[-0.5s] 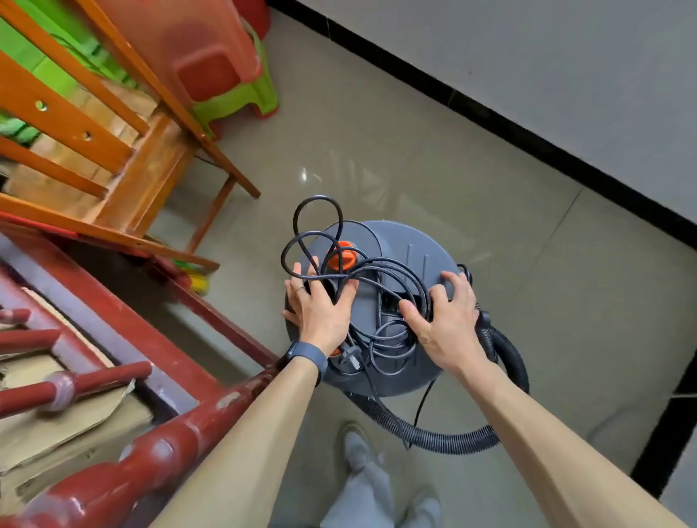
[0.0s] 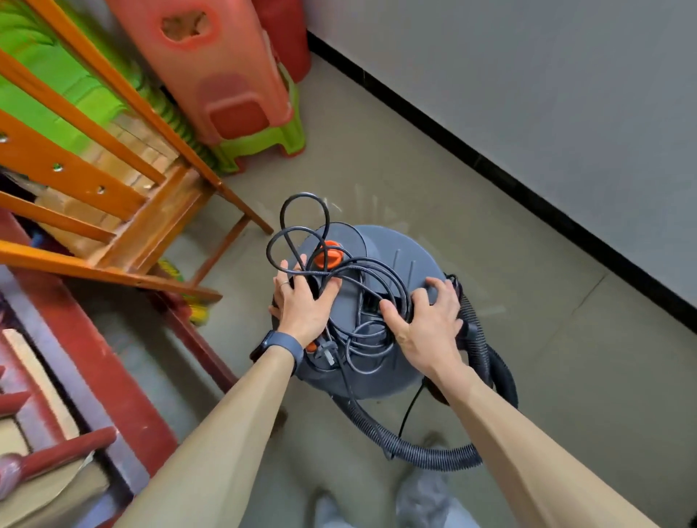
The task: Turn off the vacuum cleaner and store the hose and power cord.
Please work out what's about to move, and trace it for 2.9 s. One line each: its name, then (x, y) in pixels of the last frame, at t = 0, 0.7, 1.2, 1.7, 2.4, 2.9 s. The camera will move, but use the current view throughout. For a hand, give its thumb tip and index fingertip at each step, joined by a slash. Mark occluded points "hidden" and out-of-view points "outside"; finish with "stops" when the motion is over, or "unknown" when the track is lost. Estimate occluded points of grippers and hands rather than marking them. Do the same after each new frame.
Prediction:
grey vacuum cleaner with black hose and coiled cord: (365, 310) (320, 163) (295, 91) (296, 76) (259, 74) (258, 68)
left hand: (335, 276)/(302, 256) (294, 131)/(267, 122) (267, 68)/(242, 62) (274, 49)/(251, 42) (240, 67)/(206, 43) (234, 58)/(203, 37)
right hand: (384, 301)/(405, 310) (331, 146)/(350, 159) (303, 75)/(322, 89) (311, 59)/(329, 80) (281, 81)/(284, 117) (266, 66)/(291, 92)

